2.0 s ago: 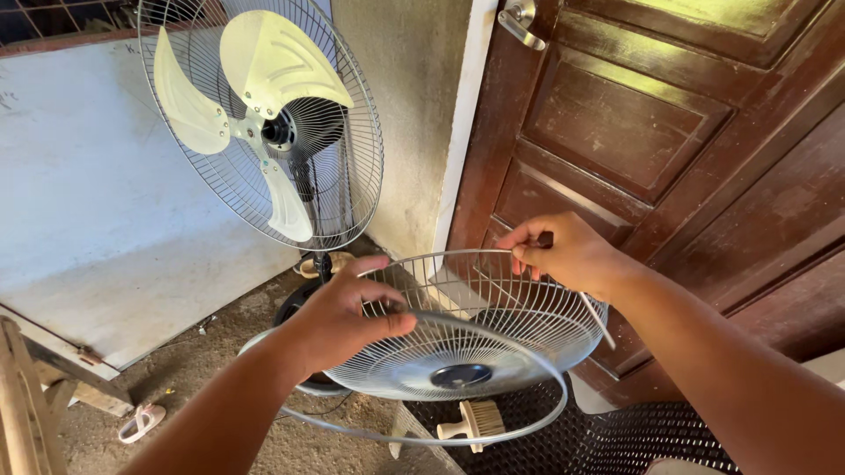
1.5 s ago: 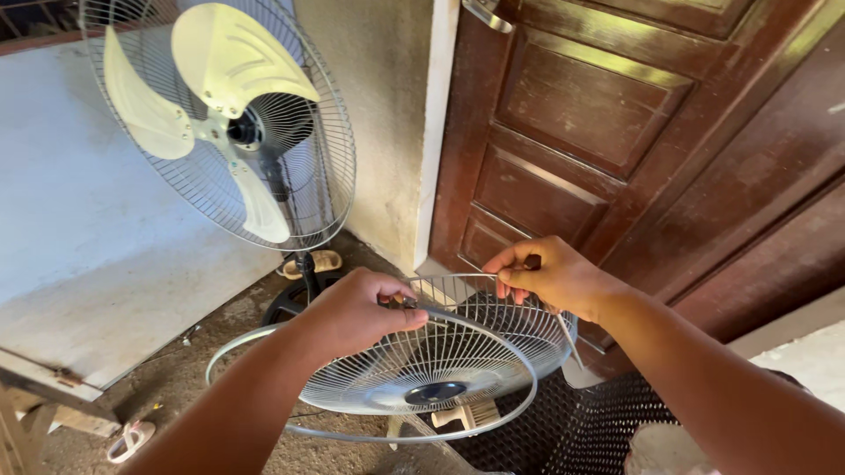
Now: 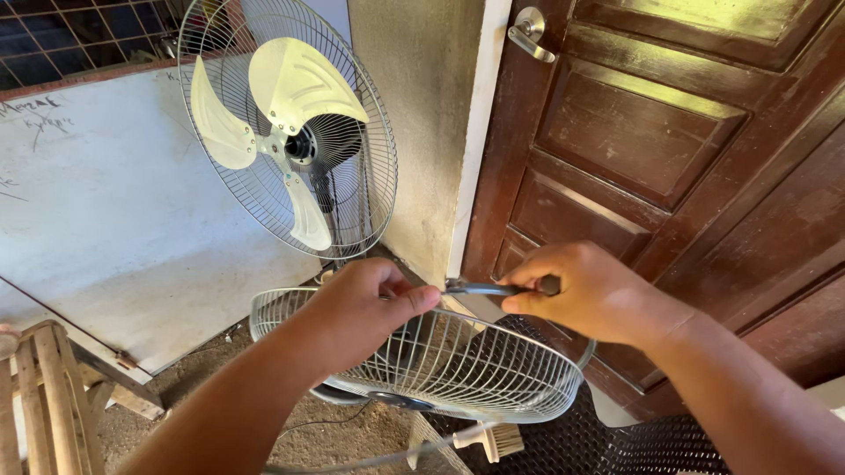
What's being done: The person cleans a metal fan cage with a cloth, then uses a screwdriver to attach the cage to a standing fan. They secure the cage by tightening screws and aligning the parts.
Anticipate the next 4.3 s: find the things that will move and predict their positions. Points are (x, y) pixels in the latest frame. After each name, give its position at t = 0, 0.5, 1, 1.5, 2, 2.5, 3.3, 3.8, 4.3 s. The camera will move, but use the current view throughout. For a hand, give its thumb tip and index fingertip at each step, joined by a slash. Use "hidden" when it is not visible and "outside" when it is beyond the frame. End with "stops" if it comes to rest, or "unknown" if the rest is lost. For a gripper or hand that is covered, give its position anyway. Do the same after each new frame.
front wire fan cage: (420, 363) (410, 372) (416, 363) (437, 348) (471, 345) (491, 385) (526, 349) (513, 347) (501, 349)
gray fan rim clamp ring: (481, 289) (489, 305) (481, 315) (465, 258) (473, 253) (487, 286) (529, 294) (583, 225) (556, 250)
screwdriver: (549, 285) (560, 304) (552, 308) (531, 266) (543, 254) (543, 298) (587, 306) (613, 311) (594, 324)
left hand: (438, 298)/(414, 311) (442, 306)/(416, 319) (455, 306)/(424, 320) (401, 268)/(384, 273) (356, 271)/(351, 292) (389, 328)/(379, 336) (411, 316)/(407, 324) (389, 285)/(382, 299) (377, 277)/(375, 288)
right hand: (510, 310)/(512, 302) (510, 331)/(519, 311) (504, 341)/(496, 317) (482, 284)/(496, 292) (492, 278)/(506, 287) (501, 322)/(508, 323) (540, 325)/(550, 332) (595, 250)/(593, 259) (571, 278)/(569, 287)

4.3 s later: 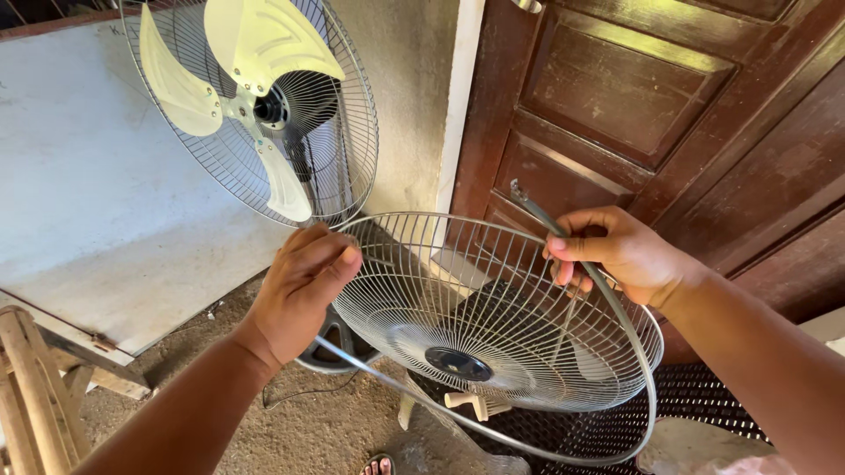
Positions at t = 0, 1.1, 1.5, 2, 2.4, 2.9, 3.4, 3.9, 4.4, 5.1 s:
front wire fan cage: (486, 319) (472, 343) (478, 337) (471, 348) (471, 345) (457, 349) (455, 351) (458, 355) (455, 359) (465, 365)
gray fan rim clamp ring: (541, 216) (538, 245) (543, 248) (534, 255) (527, 263) (498, 271) (489, 289) (507, 276) (495, 289) (503, 301)
screwdriver: (577, 290) (584, 308) (587, 308) (585, 308) (579, 304) (547, 299) (543, 312) (562, 311) (558, 321) (560, 328)
left hand: (355, 251)/(354, 261) (350, 240)/(341, 255) (354, 238)/(347, 254) (362, 238)/(355, 251) (364, 240)/(357, 253) (363, 241)/(353, 251) (368, 251)/(362, 255) (375, 260)/(368, 263) (379, 260)/(374, 266) (402, 261)/(387, 280)
right hand: (554, 245)/(552, 253) (547, 287)/(552, 302) (549, 289)/(556, 305) (543, 298)/(549, 312) (530, 302)/(535, 316) (501, 307)/(512, 322) (499, 319)/(511, 329) (516, 315)/(526, 324) (508, 325)/(521, 336) (518, 332)/(535, 341)

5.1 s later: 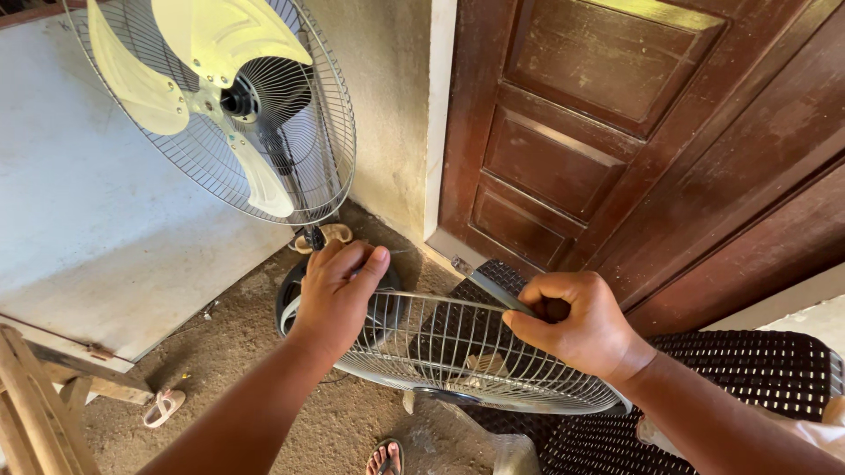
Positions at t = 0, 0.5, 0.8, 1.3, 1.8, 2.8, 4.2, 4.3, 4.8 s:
front wire fan cage: (456, 356) (457, 354) (459, 360) (452, 357) (451, 357) (448, 356) (420, 353) (420, 354) (414, 357)
screwdriver: (553, 311) (561, 313) (558, 314) (552, 310) (548, 313) (544, 304) (566, 286) (565, 286) hidden
left hand: (384, 253)/(371, 272) (394, 255)/(383, 269) (390, 260)/(381, 274) (389, 261)/(382, 272) (386, 263)/(382, 273) (395, 266)/(381, 292) (406, 285)/(398, 285) (406, 286)/(398, 288) (408, 286)/(394, 293)
right hand: (509, 318)/(528, 326) (518, 323)/(537, 332) (515, 323)/(531, 331) (510, 319)/(523, 326) (506, 322)/(519, 329) (503, 317)/(515, 324) (517, 305)/(502, 280) (513, 304)/(505, 284) (508, 308)/(496, 282)

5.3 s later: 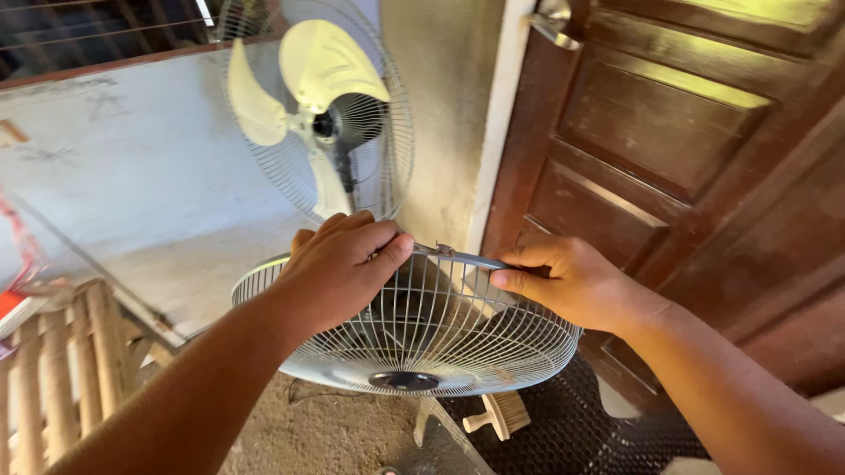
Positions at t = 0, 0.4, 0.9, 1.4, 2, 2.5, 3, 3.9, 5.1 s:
front wire fan cage: (409, 327) (335, 309) (264, 176) (286, 122) (295, 111) (291, 95) (302, 91) (336, 146) (328, 136)
gray fan rim clamp ring: (473, 260) (394, 216) (316, 100) (323, 24) (338, 8) (343, 6) (336, 14) (329, 5) outside
screwdriver: hidden hidden hidden (362, 38) (400, 86) (392, 72) (386, 76) (367, 45) (359, 54)
left hand: (404, 241)/(393, 260) (321, 204)/(312, 216) (253, 70)/(241, 83) outside/(263, 8) outside outside/(285, 1) outside (249, 227)/(285, 241) (265, 223)/(290, 230)
right hand: (497, 285)/(489, 270) (418, 238)/(423, 223) (308, 171)/(359, 136) (318, 60)/(353, 60) (336, 26)/(362, 28) (343, 24)/(366, 45) (347, 37)/(361, 57) (344, 20)/(352, 38) (326, 3)/(340, 23)

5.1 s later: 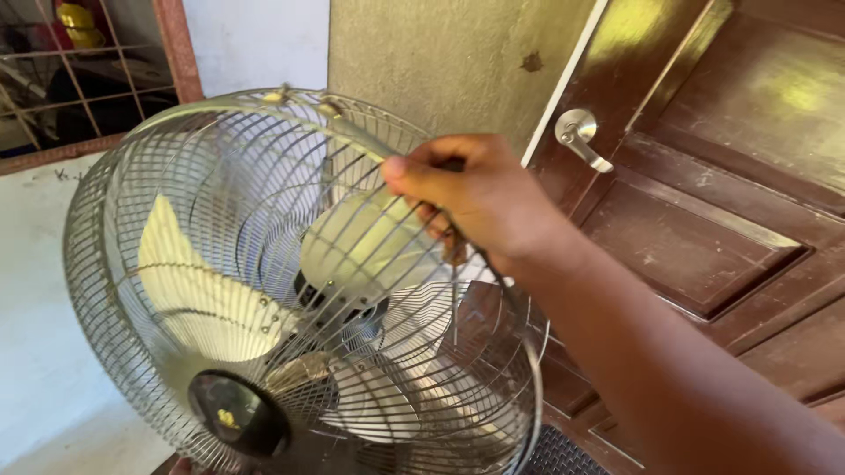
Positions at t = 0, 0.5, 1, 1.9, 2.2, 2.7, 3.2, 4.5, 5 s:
front wire fan cage: (301, 310) (266, 307) (241, 303) (270, 313) (283, 308) (291, 300) (296, 284) (298, 299) (282, 300)
gray fan rim clamp ring: (363, 136) (332, 118) (327, 117) (388, 122) (393, 121) (426, 146) (412, 129) (393, 144) (376, 142)
screwdriver: (454, 257) (422, 150) (457, 243) (495, 232) (493, 157) hidden hidden (539, 257) hidden
left hand: (163, 443)/(206, 427) (161, 443)/(205, 425) outside/(203, 466) (178, 462)/(222, 441) (202, 473)/(223, 449) (216, 447)/(237, 422) (218, 455)/(232, 433) (229, 443)/(246, 418) (214, 455)/(233, 437)
right hand: (384, 171)/(396, 195) (358, 154)/(377, 174) (363, 155)/(374, 171) (423, 164)/(427, 184) (423, 165)/(436, 167) (458, 192)/(472, 176) (446, 165)/(455, 155) (420, 164)/(428, 160) (400, 159)/(437, 187)

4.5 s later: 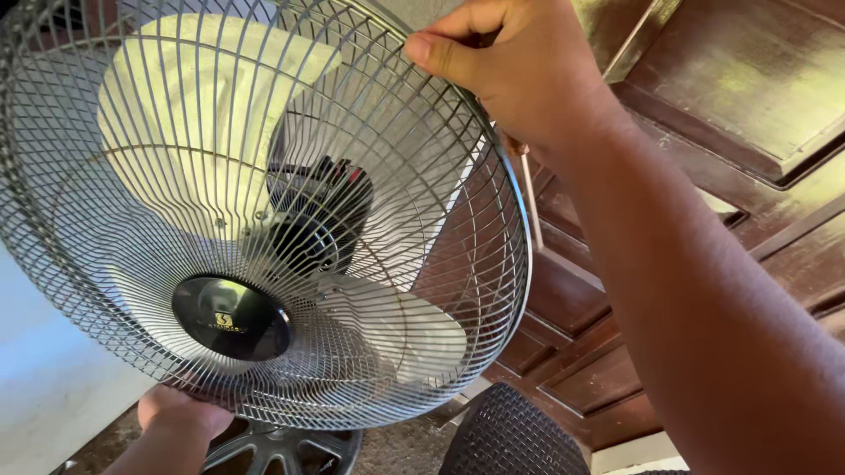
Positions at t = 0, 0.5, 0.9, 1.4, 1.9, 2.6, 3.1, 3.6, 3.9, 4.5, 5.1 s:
front wire fan cage: (257, 218) (239, 217) (234, 215) (246, 204) (261, 202) (262, 213) (243, 207) (261, 220) (264, 219) (256, 221) (256, 207)
gray fan rim clamp ring: (385, 18) (365, 16) (354, 10) (377, 10) (406, 11) (443, 36) (404, 25) outside outside outside outside
screwdriver: (526, 165) hidden hidden hidden hidden hidden hidden hidden hidden hidden (430, 15)
left hand: (172, 375)/(192, 352) (155, 385)/(176, 370) (131, 360)/(183, 329) (119, 370)/(170, 381) (176, 377)/(204, 355) (132, 351)/(187, 341) (140, 363)/(190, 347) (156, 366)/(201, 353) (141, 372)/(195, 363) (131, 376)/(185, 373) (111, 341)/(165, 331)
right hand: (413, 46)/(421, 48) (391, 39)/(426, 84) (353, 109)/(410, 20) (367, 102)/(426, 16) (370, 144)/(457, 12) (372, 193)/(461, 7) (368, 144)/(428, 10) outside outside outside/(353, 11) outside/(377, 9)

